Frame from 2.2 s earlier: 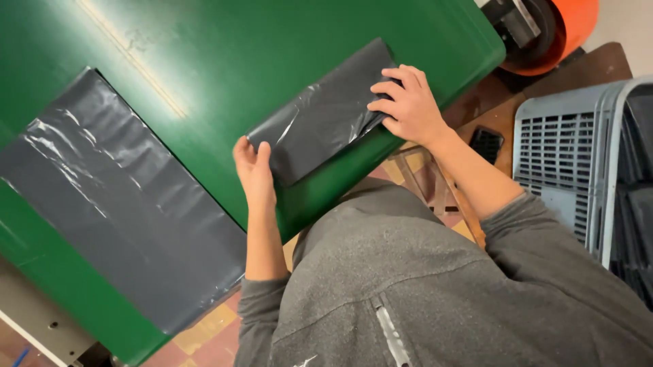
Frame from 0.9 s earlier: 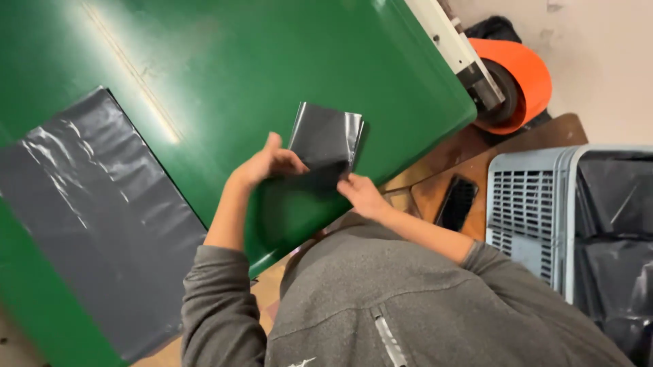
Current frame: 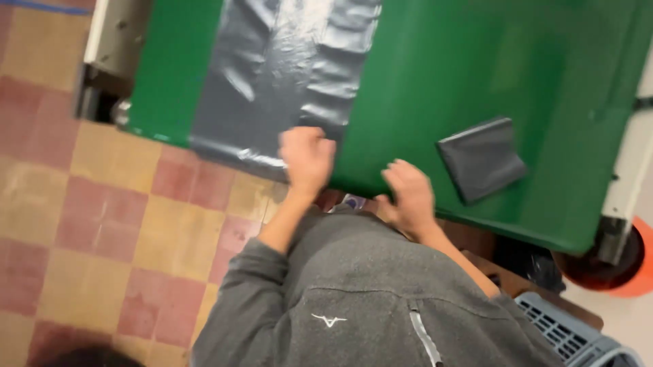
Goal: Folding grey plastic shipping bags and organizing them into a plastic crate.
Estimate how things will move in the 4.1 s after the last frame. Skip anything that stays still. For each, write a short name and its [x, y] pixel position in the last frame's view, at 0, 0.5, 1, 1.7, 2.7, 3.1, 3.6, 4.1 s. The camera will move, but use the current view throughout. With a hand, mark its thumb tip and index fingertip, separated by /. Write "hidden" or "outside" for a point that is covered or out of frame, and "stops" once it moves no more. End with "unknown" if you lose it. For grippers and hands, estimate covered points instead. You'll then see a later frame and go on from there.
grey plastic shipping bag: [286, 76] [198, 104] [237, 73] [277, 35] [302, 41] [308, 87] [330, 89] [505, 193]
left hand: [326, 145]/[317, 137] [180, 159]/[184, 173] [195, 57]/[209, 61] [222, 25]/[217, 10] [245, 60]/[230, 26] [275, 125]/[271, 119] [297, 67]/[284, 68] [408, 141]/[409, 133]
right hand: [386, 195]/[391, 174] [302, 180]/[276, 161] [352, 102]/[355, 95] [321, 32]/[334, 7] [332, 109]/[333, 101] [278, 141]/[271, 120] [331, 118]/[332, 124] [435, 169]/[441, 166]

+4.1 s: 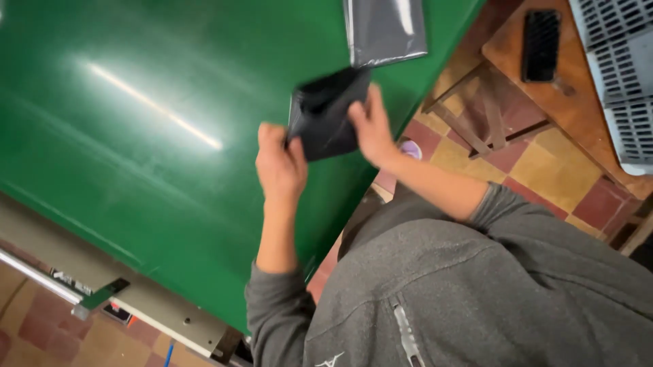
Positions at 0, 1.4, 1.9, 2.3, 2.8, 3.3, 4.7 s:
grey plastic shipping bag: [386, 29] outside outside outside outside hidden hidden
grey plastic shipping bag: [329, 114] outside outside outside outside hidden hidden
grey plastic shipping bag: hidden hidden hidden hidden outside [446, 10] outside
left hand: [293, 136]/[283, 133] outside outside [642, 73]/[649, 51] [536, 109]/[533, 89] [493, 120]/[496, 108] [384, 6]/[375, 13]
right hand: [350, 107]/[353, 97] outside outside outside outside unknown

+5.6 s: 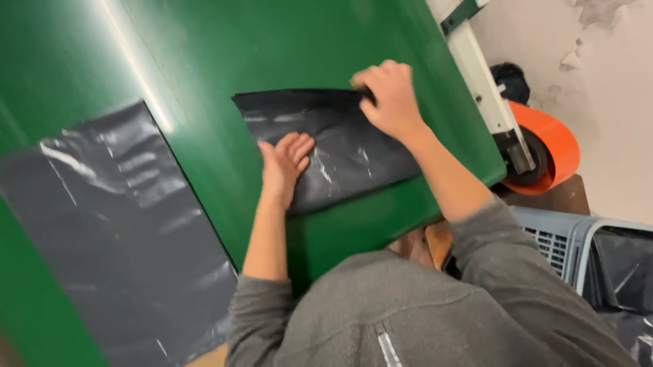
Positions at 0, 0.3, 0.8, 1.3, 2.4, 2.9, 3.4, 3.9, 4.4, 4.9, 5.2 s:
grey plastic shipping bag: [332, 148] [317, 176] [313, 186] [330, 211] [314, 204] [240, 248] stops
grey plastic shipping bag: [117, 245] [117, 245] [117, 245] [117, 245] [111, 253] [128, 235] [56, 291] [98, 247] [86, 233] [78, 226] [67, 221]
left hand: [263, 142]/[298, 134] [238, 174]/[254, 166] [305, 191]/[277, 159] [322, 236]/[316, 232] [218, 262]/[205, 263] outside outside outside [12, 251]/outside outside [16, 299]/outside
right hand: [367, 100]/[363, 90] [375, 181]/[371, 178] [305, 183]/[308, 144] [331, 246]/[318, 230] [297, 209]/[294, 172] [227, 302]/[221, 301] [164, 334]/[158, 312] [108, 207]/[111, 202] [82, 176]/[72, 160] [103, 243]/[85, 245] [114, 239]/[98, 239]

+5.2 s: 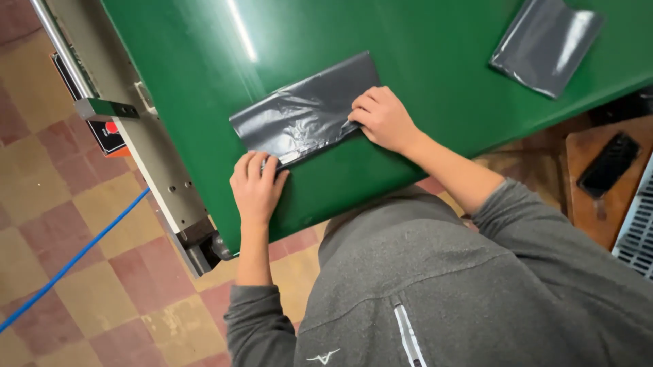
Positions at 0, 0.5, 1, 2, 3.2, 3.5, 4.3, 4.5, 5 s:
grey plastic shipping bag: [546, 46] [546, 46] [546, 46] [646, 100] outside outside outside hidden hidden
grey plastic shipping bag: [306, 110] [341, 127] [365, 115] outside outside outside outside hidden hidden
left hand: [284, 169]/[269, 156] [330, 152]/[328, 149] [346, 109]/[328, 107] [625, 78]/[601, 69] outside outside [621, 254]/[650, 239] [598, 245]/[631, 234] [570, 250]/[585, 240]
right hand: [362, 124]/[353, 120] [353, 175]/[333, 169] [387, 123]/[382, 125] outside outside outside outside outside outside

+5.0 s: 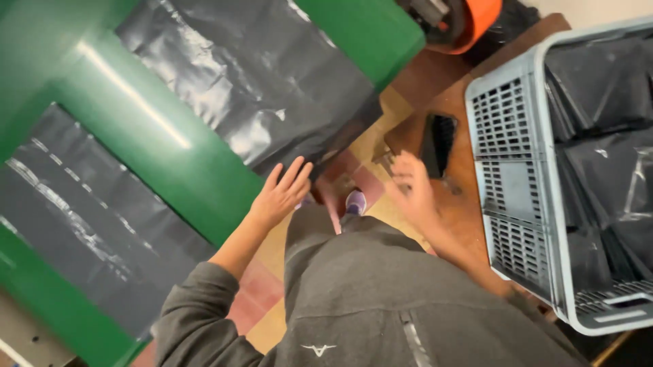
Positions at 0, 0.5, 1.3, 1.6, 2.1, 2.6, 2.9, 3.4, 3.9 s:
grey plastic shipping bag: [250, 82] [201, 90] [194, 45] [185, 42] [152, 64] [154, 59] [223, 79] [264, 93] [237, 105]
left hand: [295, 194]/[301, 181] [278, 195]/[286, 175] [159, 65]/[157, 60] [144, 64]/[138, 63] [112, 111]/[154, 84] [181, 134]/[149, 130] [249, 142]/[243, 141] [245, 101]/[240, 109] [213, 129]/[204, 128]
right hand: [390, 187]/[400, 161] [346, 148]/[333, 148] outside [213, 2]/outside [190, 25]/[181, 19] [240, 70]/[222, 63] [257, 143]/[238, 130] [305, 106]/[301, 106] [245, 134]/[229, 102]

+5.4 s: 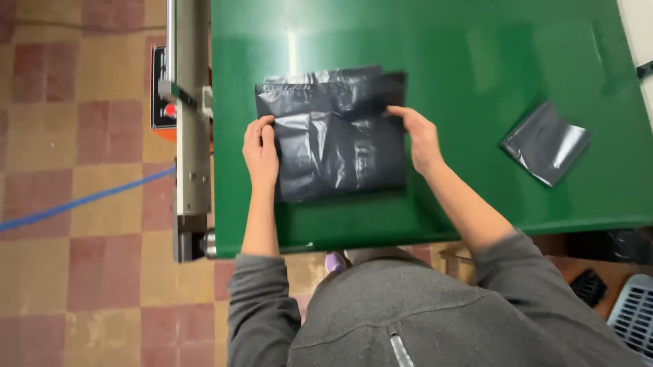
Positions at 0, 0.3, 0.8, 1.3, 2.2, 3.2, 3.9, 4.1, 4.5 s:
grey plastic shipping bag: [546, 143] [546, 143] [546, 143] [546, 143] [546, 143] [608, 93] [585, 144] [583, 157] outside
grey plastic shipping bag: [332, 135] [320, 139] [318, 123] [318, 118] [335, 139] [559, 95] [547, 149] [550, 161] [619, 157]
left hand: [266, 128]/[270, 120] [273, 121]/[266, 109] [295, 119]/[289, 107] [226, 110]/[262, 107] [303, 122]/[311, 147] [541, 75]/[528, 70] [555, 137]/[555, 123] [548, 157]/[558, 143] [568, 158]/[599, 146]
right hand: [408, 116]/[393, 112] [366, 104]/[368, 104] [350, 77]/[351, 62] [366, 136]/[364, 133] [348, 167]/[342, 162] [574, 109]/[614, 97] [568, 138]/[599, 139] [539, 175]/[557, 162] [584, 159]/outside

